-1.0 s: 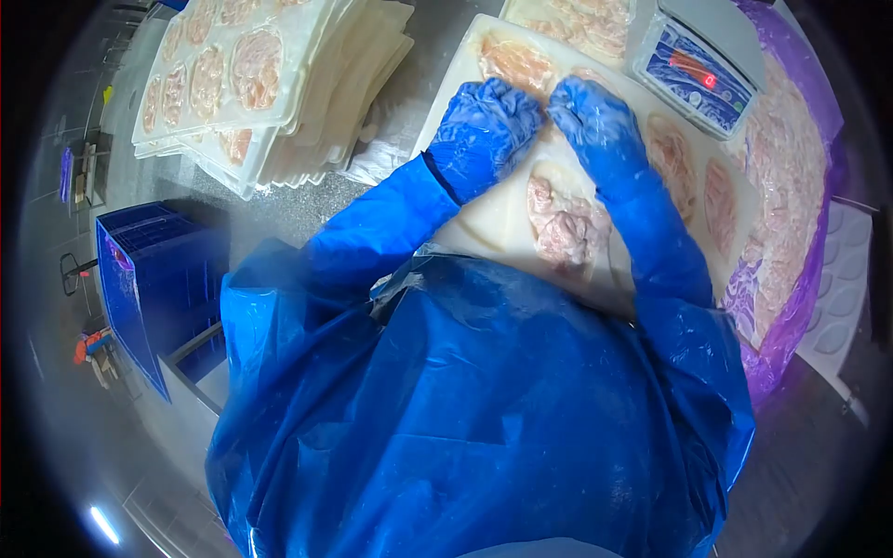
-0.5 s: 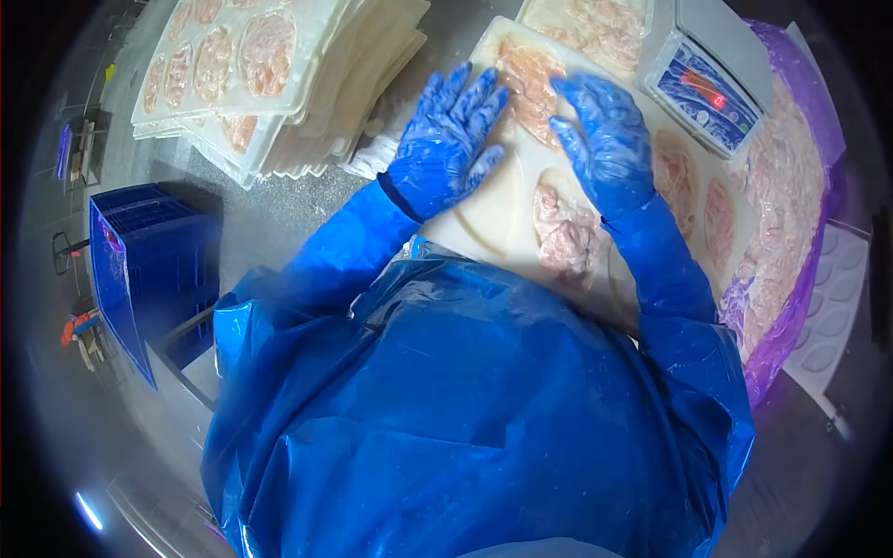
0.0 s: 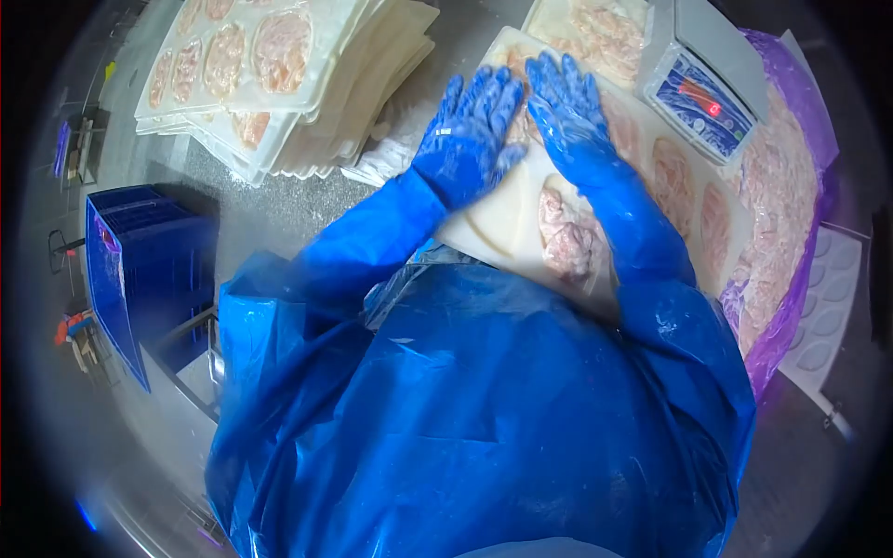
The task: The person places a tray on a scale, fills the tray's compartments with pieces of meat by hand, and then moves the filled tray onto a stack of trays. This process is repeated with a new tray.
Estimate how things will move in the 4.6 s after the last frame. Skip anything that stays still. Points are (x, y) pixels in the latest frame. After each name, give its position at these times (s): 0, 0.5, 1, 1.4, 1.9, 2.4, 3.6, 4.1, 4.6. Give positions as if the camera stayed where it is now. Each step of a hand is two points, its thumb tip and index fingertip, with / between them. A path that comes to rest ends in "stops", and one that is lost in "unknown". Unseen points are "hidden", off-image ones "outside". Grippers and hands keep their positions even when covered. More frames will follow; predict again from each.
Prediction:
white tray with leaf-shaped compartments: (603, 174) (614, 205) (624, 210) (609, 202) (602, 199) stops
piece of raw pink meat: (567, 237) (567, 237) (567, 237) (567, 237) (564, 237) (565, 248) (482, 183) (489, 175) (493, 202)
left hand: (525, 146)/(519, 81) (579, 99)/(557, 38) (587, 108)/(596, 54) (489, 40)/outside (568, 233)/(588, 195) (556, 247)/(578, 224) (477, 253)/(501, 227) (449, 217)/(481, 190) (481, 230)/(509, 174)
right hand: (530, 110)/(532, 68) (699, 209)/(716, 181) (667, 208)/(703, 175) (599, 163)/(639, 113) (591, 248)/(596, 222) (576, 272)/(591, 252) (510, 195)/(496, 176) (529, 190)/(507, 181) (568, 259)/(569, 236)

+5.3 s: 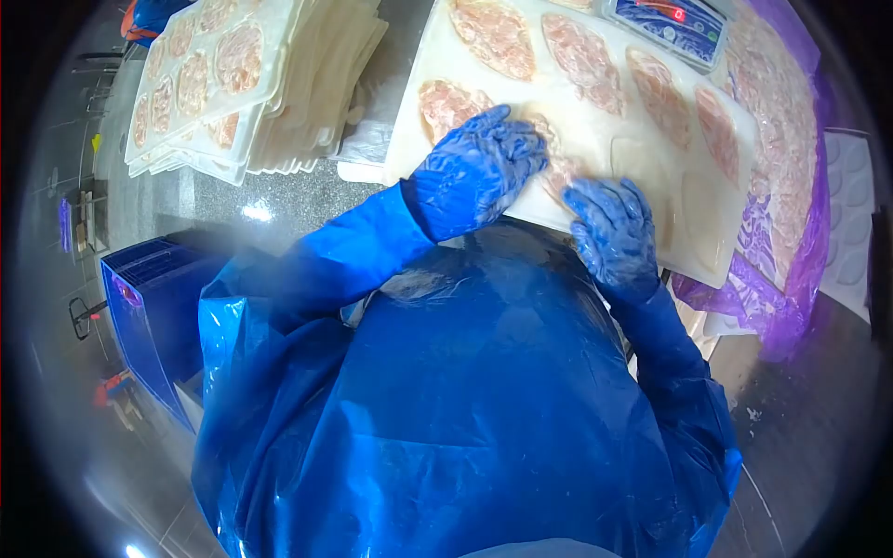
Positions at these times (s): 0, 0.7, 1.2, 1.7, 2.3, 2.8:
long strip of raw pink meat: hidden hidden hidden hidden (732, 228) (723, 206)
left hand: (517, 177)/(546, 154) (448, 132)/(447, 72) (505, 164)/(506, 99) (576, 168)/(570, 113) (568, 164)/(568, 121) (707, 214)/(717, 182)
right hand: (576, 219)/(571, 190) (534, 195)/(539, 121) (525, 204)/(530, 135) (730, 179)/(735, 168) (765, 221)/(759, 187) (747, 230)/(741, 213)

